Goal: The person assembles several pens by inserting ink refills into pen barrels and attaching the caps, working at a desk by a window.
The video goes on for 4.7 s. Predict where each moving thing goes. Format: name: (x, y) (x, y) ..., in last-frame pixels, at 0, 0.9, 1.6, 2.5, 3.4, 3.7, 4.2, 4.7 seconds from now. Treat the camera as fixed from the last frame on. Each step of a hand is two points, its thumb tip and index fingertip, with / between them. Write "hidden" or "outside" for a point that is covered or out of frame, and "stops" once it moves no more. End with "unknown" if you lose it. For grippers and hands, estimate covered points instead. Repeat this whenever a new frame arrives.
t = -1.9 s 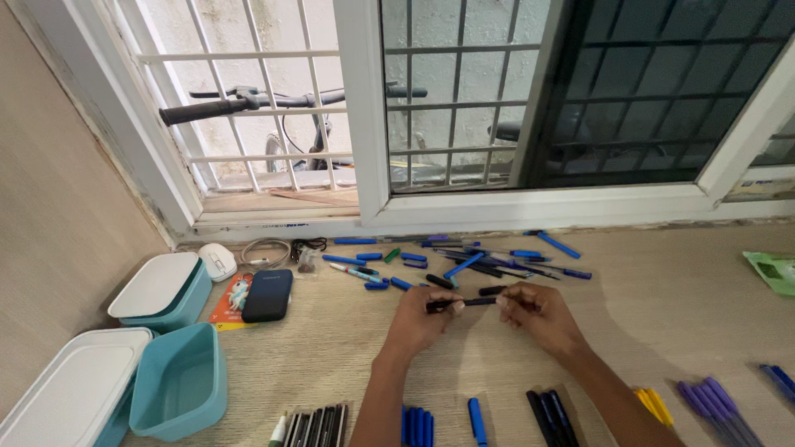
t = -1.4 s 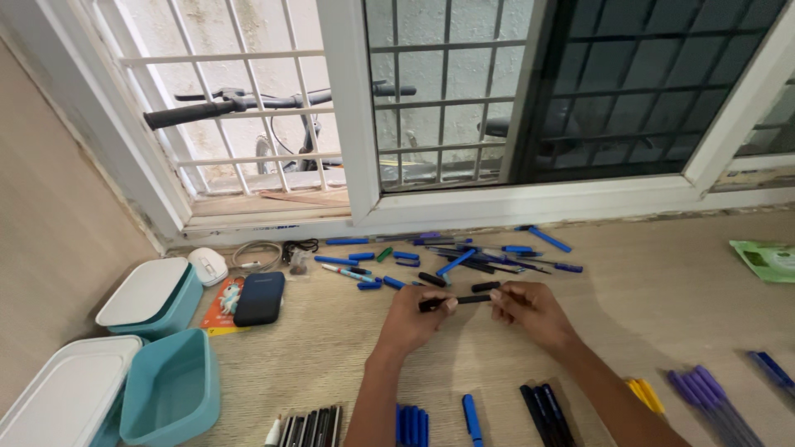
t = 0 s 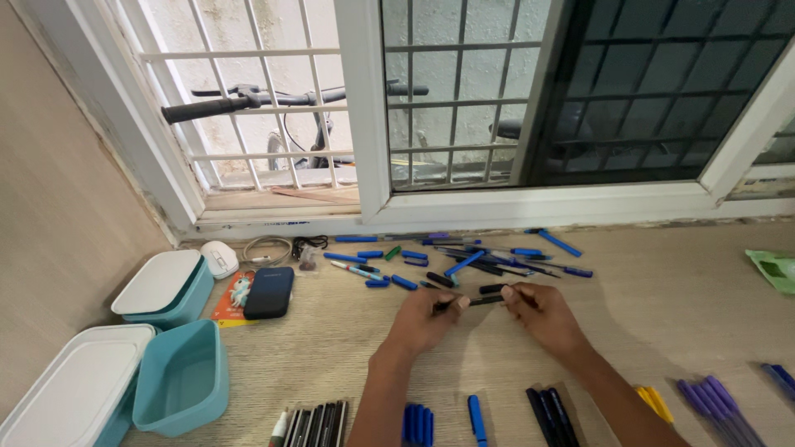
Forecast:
black pen: (481, 300) (448, 257) (420, 253) (475, 266) (502, 273) (519, 284) (536, 273) (573, 332)
black pen cap: (492, 289) (493, 295) (507, 280) (583, 239) (624, 256) (625, 272) (626, 270) (630, 314)
left hand: (466, 303)/(459, 315) (432, 270)/(444, 290) (426, 274)/(436, 279) (473, 301)/(480, 298) (513, 333)/(519, 322) (533, 348)/(535, 341) (567, 340)/(576, 359) (613, 390)/(590, 402)
right hand: (502, 290)/(509, 314) (499, 302)/(493, 278) (520, 283)/(514, 281) (579, 244)/(583, 223) (633, 255)/(627, 232) (627, 275)/(617, 252) (629, 286)/(606, 259) (631, 331)/(626, 294)

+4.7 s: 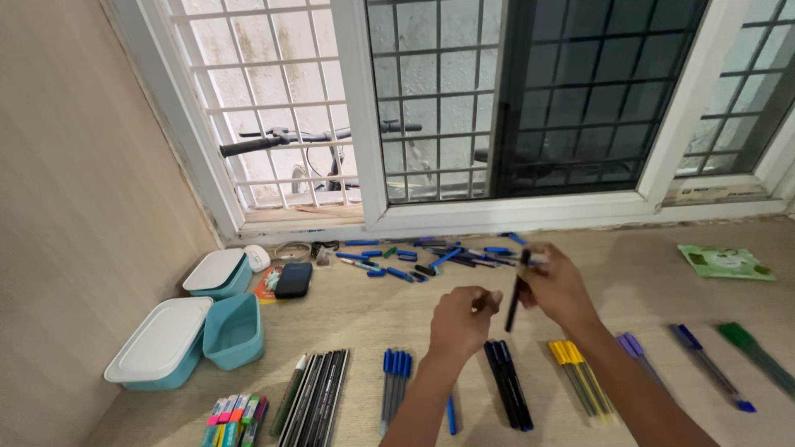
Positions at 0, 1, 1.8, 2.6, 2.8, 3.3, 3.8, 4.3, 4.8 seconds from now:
black pen: (515, 294) (515, 383) (516, 383) (519, 386) (520, 383) (520, 383) (520, 383) hidden hidden
black pen cap: (524, 260) (508, 350) (504, 349) (505, 348) (503, 346) hidden hidden hidden hidden
left hand: (500, 295)/(492, 309) (493, 390)/(486, 340) (501, 395)/(488, 338) (502, 370)/(487, 322) (479, 331)/(464, 298) (402, 292)/(398, 285) (389, 277)/(389, 271) (391, 269)/(387, 266) (386, 262)/(385, 263)
right hand: (519, 267)/(522, 248) (515, 357)/(514, 334) (507, 361)/(512, 334) (513, 358)/(517, 339) (502, 354)/(521, 338) (505, 312)/(500, 305) (462, 301)/(463, 298) (439, 288)/(440, 288) (439, 284)/(443, 285)

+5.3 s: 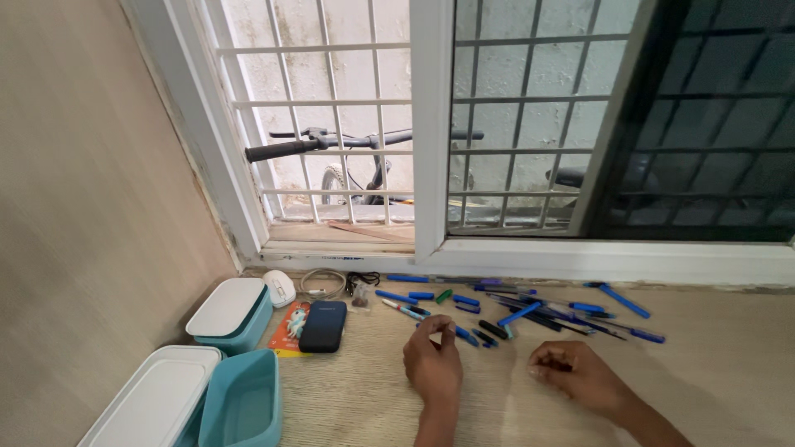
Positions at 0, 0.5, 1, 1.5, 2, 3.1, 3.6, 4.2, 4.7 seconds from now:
purple-capped pen: (470, 281) (470, 281) (470, 281) (465, 281) (466, 283) (529, 272) (675, 295) outside outside
left hand: (451, 326)/(448, 322) (432, 317)/(430, 311) (432, 312)/(430, 310) (436, 273)/(435, 266) (433, 278)/(433, 277) (524, 305)/(519, 299) (763, 286)/(737, 295) outside outside
right hand: (530, 372)/(534, 376) (512, 291)/(502, 281) (506, 288)/(488, 275) (506, 288)/(491, 278) (509, 287)/(495, 279) (565, 247)/(559, 238) (765, 254)/(749, 239) outside outside

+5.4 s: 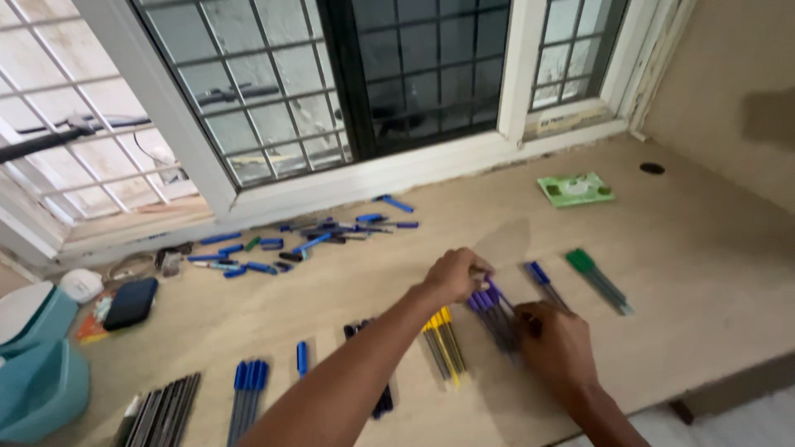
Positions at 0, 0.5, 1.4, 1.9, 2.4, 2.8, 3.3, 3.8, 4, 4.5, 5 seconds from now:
left hand: (486, 290)/(492, 271) (481, 327)/(504, 287) (473, 330)/(497, 289) (477, 329)/(487, 275) (470, 325)/(474, 275) (468, 326)/(483, 275) (473, 329)/(484, 282) (470, 330)/(480, 282) (470, 315)/(474, 269) (411, 258)/(403, 251) (266, 294)/(261, 294)
right hand: (522, 320)/(518, 307) (520, 324)/(516, 314) (493, 334)/(501, 316) (501, 337)/(508, 318) (512, 363)/(521, 330) (511, 365)/(517, 333) (508, 360)/(519, 339) (510, 363)/(521, 330) (509, 343)/(526, 316) (437, 313)/(455, 293) (325, 357)/(324, 343)

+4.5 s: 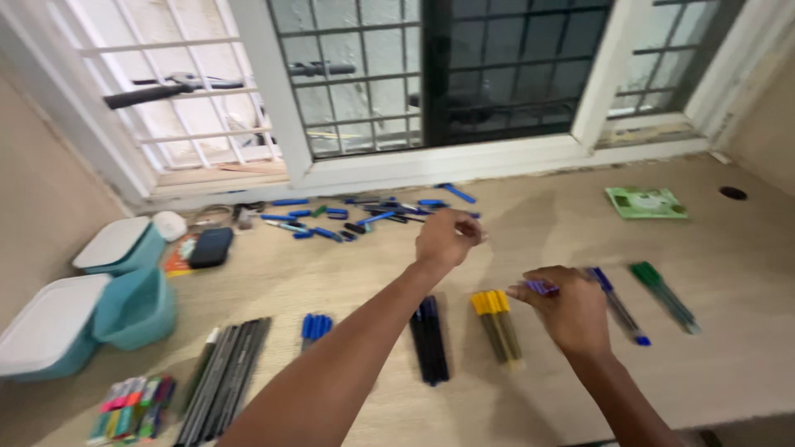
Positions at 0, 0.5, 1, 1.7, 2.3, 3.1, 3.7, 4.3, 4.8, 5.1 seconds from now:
solid blue capped pen: (365, 321) (365, 321) (362, 349) (366, 326) stops
blue pen barrel: (376, 217) (376, 217) (376, 217) (376, 217) (376, 217) (364, 219) (364, 214) (359, 214) stops
left hand: (485, 239)/(477, 232) (348, 251)/(342, 250) (312, 273)/(308, 273) (292, 252)/(290, 253) (279, 235)/(269, 227) (294, 230)/(283, 223) (291, 226)/(283, 221) (288, 225)/(288, 222) (298, 217)/(297, 213) (301, 216)/(300, 214)
right hand: (511, 292)/(530, 277) (402, 314)/(401, 302) (337, 350)/(337, 332) (336, 310)/(348, 294) (380, 233)/(381, 229) (371, 221)/(368, 209) (372, 220)/(374, 211) (376, 210)/(378, 206) (416, 206)/(414, 197) (411, 205)/(413, 198)

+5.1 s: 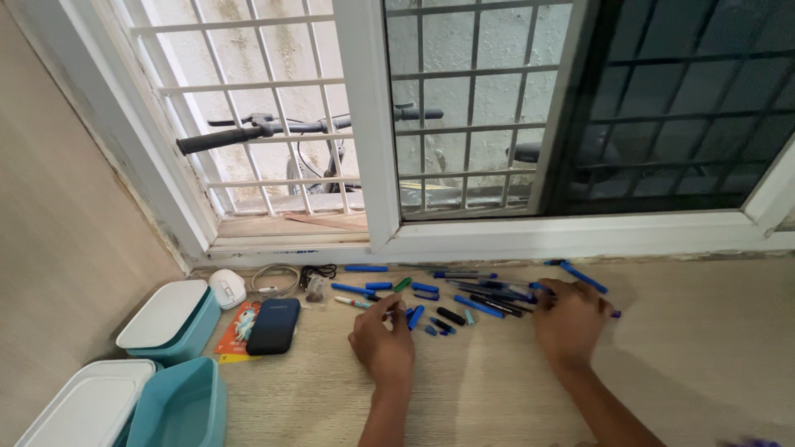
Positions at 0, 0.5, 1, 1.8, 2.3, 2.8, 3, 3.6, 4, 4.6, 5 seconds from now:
clear pen with blue ends: (461, 274) (461, 274) (461, 274) (467, 275) (442, 321) (401, 353) (398, 353) (414, 341) stops
left hand: (400, 302)/(397, 298) (396, 300)/(393, 295) (394, 299)/(390, 291) (400, 294)/(396, 283) (433, 303)/(433, 315) (398, 314)/(417, 320) (394, 321)/(414, 324) (411, 309)/(426, 308) (416, 307)/(417, 298) (420, 309)/(416, 299) (421, 307)/(423, 300)
right hand: (543, 295)/(544, 285) (515, 291)/(510, 285) (496, 276)/(487, 264) (511, 282)/(506, 275) (471, 346)/(471, 340) (531, 355)/(529, 348) (541, 359)/(539, 352) (555, 333)/(552, 331) (594, 307)/(590, 298) (585, 321)/(578, 315) (582, 319)/(577, 323)

